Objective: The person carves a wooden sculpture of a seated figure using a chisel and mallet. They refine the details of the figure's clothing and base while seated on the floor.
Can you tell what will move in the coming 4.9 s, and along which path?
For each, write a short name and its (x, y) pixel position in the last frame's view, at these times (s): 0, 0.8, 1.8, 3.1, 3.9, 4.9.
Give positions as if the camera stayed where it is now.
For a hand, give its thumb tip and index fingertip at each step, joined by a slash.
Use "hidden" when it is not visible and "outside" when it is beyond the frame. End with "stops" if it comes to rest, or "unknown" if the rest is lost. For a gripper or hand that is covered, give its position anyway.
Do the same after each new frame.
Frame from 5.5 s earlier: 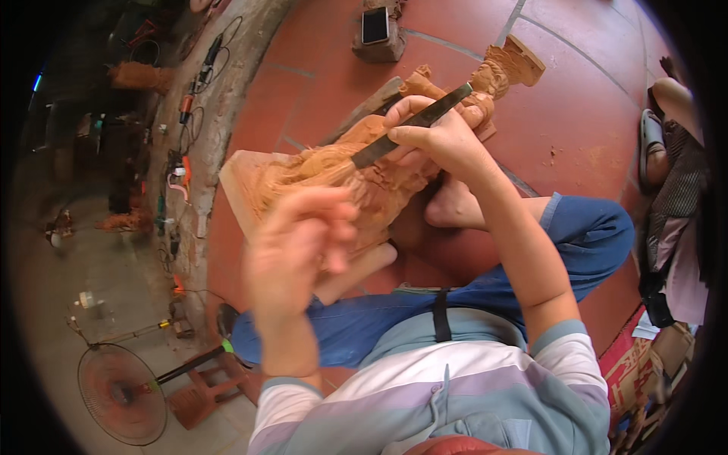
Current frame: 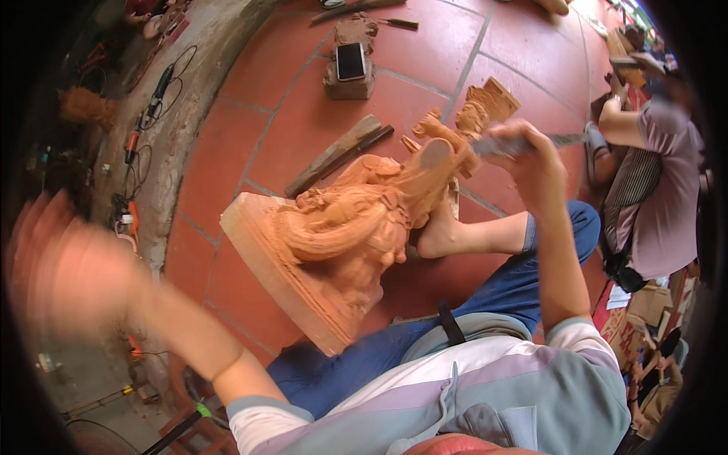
flat steel chisel: (526, 143) (570, 228) (561, 387) (621, 299) (443, 211) (466, 202)
wooden club mallet: (332, 155) (332, 155) (572, 386) hidden hidden hidden
left hand: (172, 226)/(112, 185) (246, 153)/(234, 138) (567, 319)/(576, 307) (288, 139)/(296, 118) (428, 310)/(412, 239) (445, 269)/(443, 248)
right hand: (530, 137)/(512, 141) (555, 230)/(537, 242) (558, 374)/(562, 376) (632, 293)/(618, 282) (429, 214)/(429, 208) (450, 203)/(453, 203)

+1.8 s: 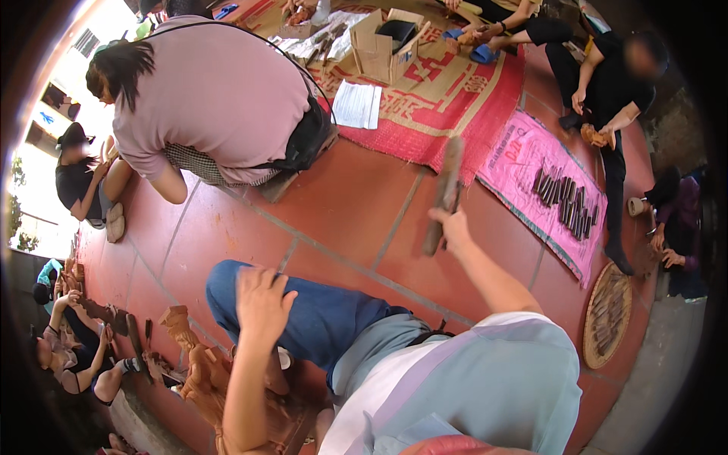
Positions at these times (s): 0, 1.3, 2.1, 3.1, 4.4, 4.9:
flat steel chisel: (454, 198) (229, 286) (218, 411) (218, 389) (228, 386) (226, 380)
left hand: (304, 292)/(294, 277) outside (264, 440)/(226, 437) (214, 450)/(211, 443) outside unknown
right hand: (432, 213)/(442, 198) (221, 268)/(215, 297) (221, 419)/(218, 418) (219, 399)/(219, 398) (225, 391)/(225, 388) (224, 386)/(224, 386)

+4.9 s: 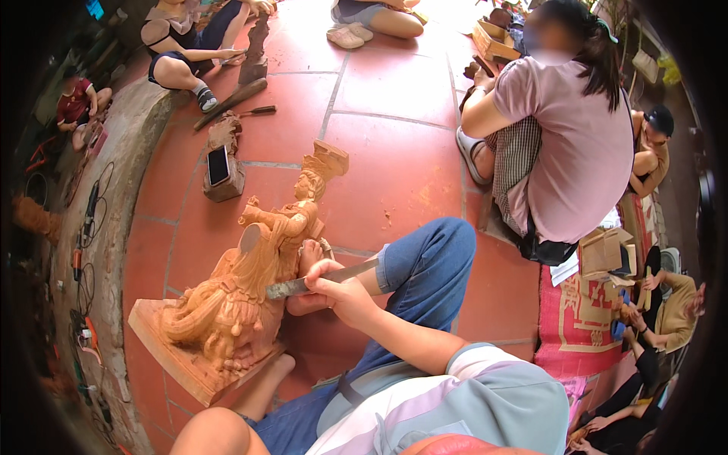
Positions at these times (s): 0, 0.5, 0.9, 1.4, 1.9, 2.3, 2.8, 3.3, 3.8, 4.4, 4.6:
flat steel chisel: (322, 279) (304, 263) (265, 240) (223, 259) (244, 243) (262, 247) (262, 281) (283, 283) (288, 293) (269, 310) (281, 333)
right hand: (313, 279)/(310, 276) (305, 264)/(294, 264) (249, 249)/(251, 240) (218, 269)/(219, 264) (232, 257)/(233, 250) (244, 261)/(247, 254) (251, 284)/(251, 282) (266, 290)/(266, 292) (287, 295)/(269, 292) (265, 317)/(260, 321) (289, 341)/(274, 338)

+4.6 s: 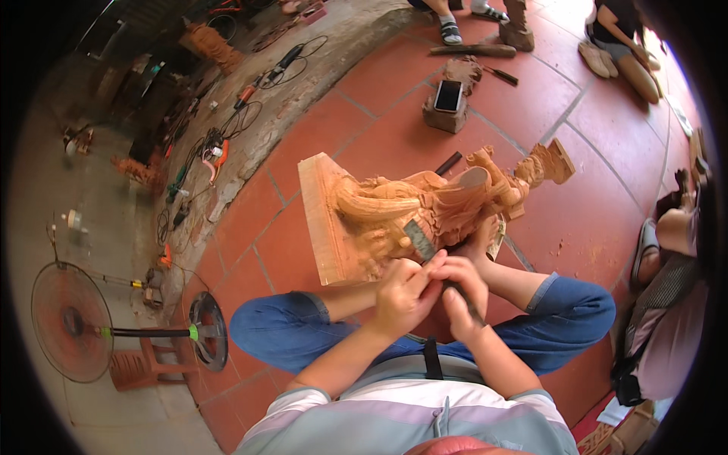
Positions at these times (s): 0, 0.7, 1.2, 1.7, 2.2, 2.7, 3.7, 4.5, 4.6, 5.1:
flat steel chisel: (445, 273) (409, 256) (414, 265) (404, 259) (445, 257) (429, 249) (460, 239) (440, 243) (443, 240) (473, 268)
left hand: (434, 278)/(443, 248) (424, 273)/(416, 249) (424, 290)/(394, 252) (422, 282)/(392, 247) (444, 280)/(434, 243) (447, 282)/(444, 244) (464, 284)/(461, 234) (458, 286)/(453, 241) (459, 288)/(450, 243) (439, 277)/(450, 249)
right hand: (446, 285)/(438, 273) (418, 289)/(410, 280) (411, 297)/(412, 296) (411, 292)/(411, 291) (444, 284)/(443, 287) (449, 273)/(451, 279) (469, 255)/(471, 262) (459, 256)/(462, 265) (455, 257)/(458, 267) (470, 268)/(475, 267)

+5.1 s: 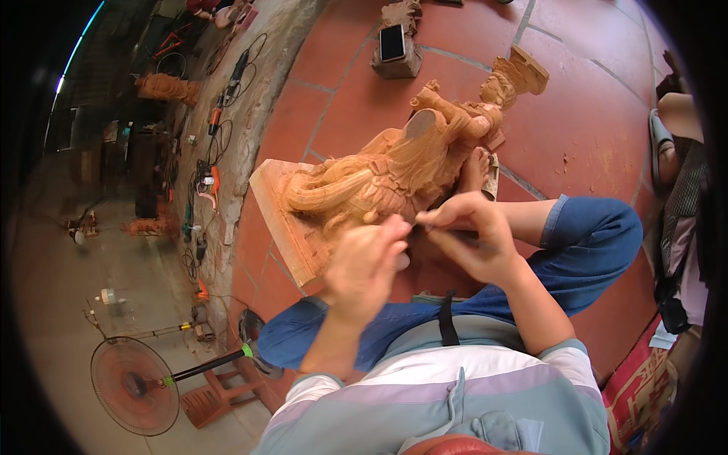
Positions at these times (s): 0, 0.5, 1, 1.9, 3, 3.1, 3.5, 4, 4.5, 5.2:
flat steel chisel: (438, 229) (271, 277) (282, 261) (304, 234) (287, 244) (292, 233) (292, 214) (276, 215) hidden hidden
left hand: (405, 247)/(399, 218) (288, 251)/(276, 234) (333, 199)/(319, 199) (330, 212)/(318, 205) (309, 226)/(299, 223) (314, 224)/(304, 222) (313, 213)/(307, 199) (299, 213)/(281, 186) (314, 214)/(302, 204) (312, 199)/(303, 195)
right hand: (436, 229)/(439, 227) (263, 309)/(243, 313) (253, 317)/(271, 285) (252, 299)/(266, 288) (234, 323)/(251, 310) (236, 317)/(252, 305) (224, 285)/(243, 272) (210, 293)/(232, 278) (226, 292)/(245, 277) (215, 280)/(234, 267)

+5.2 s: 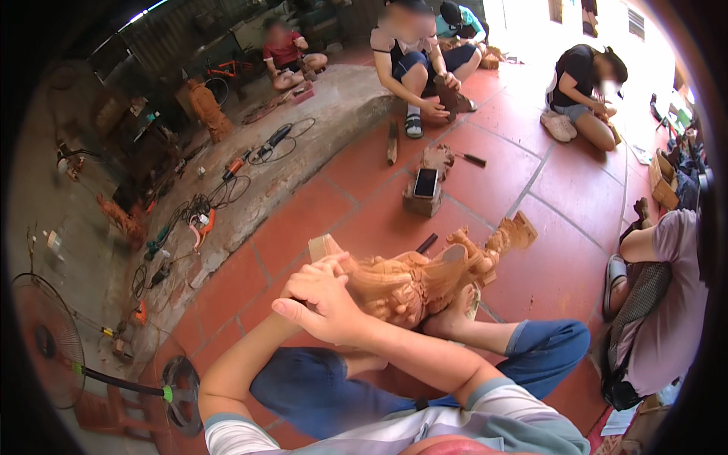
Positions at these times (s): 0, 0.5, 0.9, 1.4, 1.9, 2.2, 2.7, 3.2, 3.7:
flat steel chisel: hidden hidden (324, 284) (330, 287) (354, 310) (357, 315) (363, 318) (392, 329) (426, 340)
left hand: (356, 282)/(349, 276) (346, 278)/(342, 254) (341, 293)/(343, 259) (345, 286)/(343, 265) (359, 309)/(352, 298) (359, 310)/(356, 306) (368, 313)/(370, 301) (337, 310)/(340, 305) (429, 334)/(425, 324)
right hand: (275, 308)/(290, 305) (271, 298)/(290, 295) (254, 289)/(273, 291) (260, 335)/(277, 322) (307, 380)/(315, 362) (326, 396)/(334, 382) (331, 389)/(347, 384) (329, 407)/(332, 397) (355, 424)/(370, 403)

